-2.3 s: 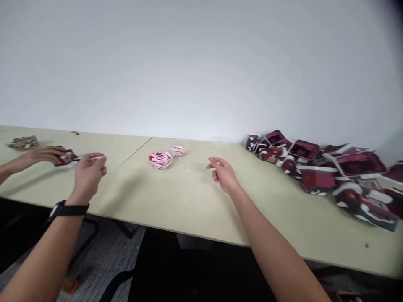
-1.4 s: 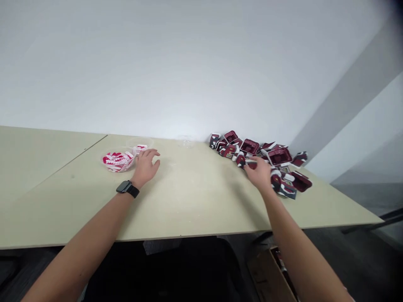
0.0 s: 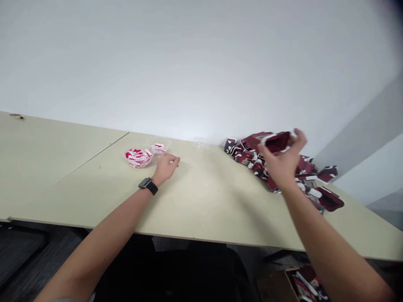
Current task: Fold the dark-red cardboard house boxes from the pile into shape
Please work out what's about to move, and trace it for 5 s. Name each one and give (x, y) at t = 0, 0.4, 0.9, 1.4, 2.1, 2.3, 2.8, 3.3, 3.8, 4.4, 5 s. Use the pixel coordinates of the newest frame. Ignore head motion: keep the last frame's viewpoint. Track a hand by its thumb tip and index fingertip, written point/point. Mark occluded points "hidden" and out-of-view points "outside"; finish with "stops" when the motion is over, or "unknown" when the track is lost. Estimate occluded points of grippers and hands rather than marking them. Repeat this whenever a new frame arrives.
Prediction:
dark-red house box with snowy roof: (277, 143) (192, 154) (186, 160) (190, 169) (192, 167) (192, 167) (191, 168) (192, 167) (194, 166) stops
red-and-white striped awning piece: hidden hidden hidden hidden hidden hidden hidden (157, 150) (185, 167) stops
left hand: (180, 158)/(179, 167) (179, 151)/(188, 163) (184, 159)/(185, 156) (188, 168)/(189, 161) (134, 154)/(128, 154) (135, 156)/(130, 156) (131, 154)/(132, 154) (155, 149)/(158, 149) (183, 166)/(181, 167) (187, 163)/(183, 162) (187, 164)/(185, 165)
right hand: (258, 147)/(293, 131) (189, 164)/(201, 145) (192, 165)/(206, 153) (190, 170)/(195, 160) (191, 167)/(197, 161) (191, 167)/(197, 161) (190, 168)/(196, 161) (191, 166)/(196, 161) (192, 165)/(198, 161) stops

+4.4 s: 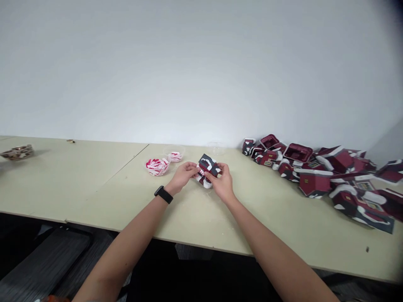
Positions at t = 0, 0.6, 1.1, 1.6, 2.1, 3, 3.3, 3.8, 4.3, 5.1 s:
left hand: (202, 168)/(198, 168) (201, 169)/(200, 170) (201, 169)/(198, 170) (201, 168)/(196, 168) (203, 169)/(204, 169) (201, 167)/(196, 168) (202, 165)/(200, 177) (198, 167)/(193, 175) (202, 169)/(196, 177) (203, 169)/(199, 178)
right hand: (205, 171)/(215, 166) (205, 172)/(215, 166) (203, 175)/(214, 166) (203, 173)/(214, 165) (203, 172)/(209, 165) (205, 171)/(216, 164) (202, 173)/(214, 166) (199, 182)/(208, 161) (201, 183)/(206, 159) (204, 182)/(207, 159)

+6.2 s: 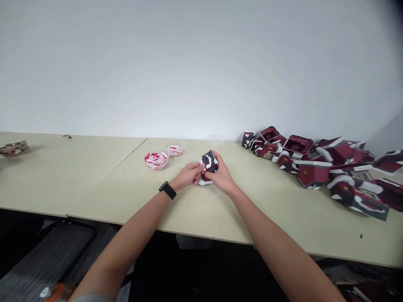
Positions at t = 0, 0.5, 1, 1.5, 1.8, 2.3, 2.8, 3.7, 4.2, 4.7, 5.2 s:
dark-red house box with snowy roof: (208, 167) (209, 166) (210, 166) (211, 166) (217, 162) (210, 166) (209, 165) (207, 166) (207, 167) (207, 169) (206, 171)
red-and-white striped awning piece: (202, 164) (203, 163) (203, 166) (200, 159) (195, 158) (200, 165) (201, 168) (201, 168) (200, 166) (200, 169) (200, 171)
left hand: (205, 163)/(199, 174) (206, 162)/(201, 172) (205, 160)/(200, 170) (204, 158)/(197, 167) (197, 153)/(192, 164) (203, 162)/(198, 173) (204, 164)/(200, 172) (205, 166)/(198, 175) (204, 166)/(197, 173) (203, 171)/(197, 171) (202, 171)/(197, 170)

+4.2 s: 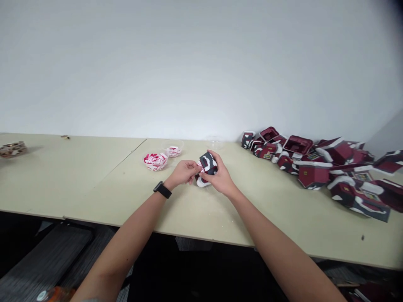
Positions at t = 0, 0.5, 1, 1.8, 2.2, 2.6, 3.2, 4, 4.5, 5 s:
right hand: (202, 173)/(207, 152) (201, 173)/(205, 156) (200, 175)/(206, 157) (200, 175)/(205, 159) (201, 175)/(205, 159) (201, 174)/(205, 159) (201, 175)/(205, 159) (201, 175)/(204, 159) (208, 165)/(209, 157) (223, 172)/(214, 162)

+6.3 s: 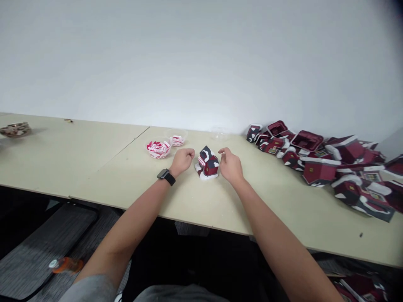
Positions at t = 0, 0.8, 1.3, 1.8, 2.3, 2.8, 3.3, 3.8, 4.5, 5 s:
left hand: (190, 158)/(191, 160) (187, 149)/(194, 149) (203, 152)/(199, 141) (204, 155)/(204, 149) (205, 159)/(205, 154) (202, 159)/(201, 160) (205, 162)/(204, 158) (207, 164)/(207, 156) (207, 165)/(206, 156) (206, 166)/(206, 147)
right hand: (224, 156)/(218, 153) (225, 162)/(223, 164) (213, 153)/(219, 142) (207, 159)/(213, 148) (205, 162)/(212, 149) (204, 165)/(210, 151) stops

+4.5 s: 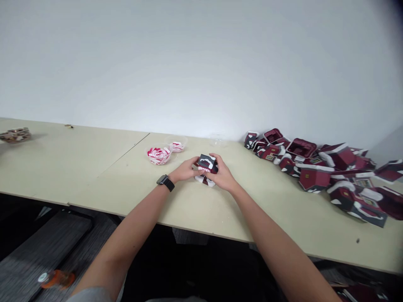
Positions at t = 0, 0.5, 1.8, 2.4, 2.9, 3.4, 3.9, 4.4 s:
dark-red house box with snowy roof: (207, 169) (206, 167) (198, 167) (75, 163) (66, 158) (62, 155) stops
red-and-white striped awning piece: (204, 169) (204, 169) (196, 169) hidden hidden hidden hidden hidden
left hand: (206, 171)/(206, 163) (206, 172)/(206, 153) (198, 171)/(193, 152) (89, 161)/(66, 158) (80, 157)/(62, 157) unknown
right hand: (205, 172)/(209, 155) (204, 173)/(207, 157) (211, 164)/(212, 149) (206, 168)/(206, 157) (204, 170)/(204, 160) (206, 169)/(209, 159) (223, 155)/(220, 158) (229, 157)/(228, 155)

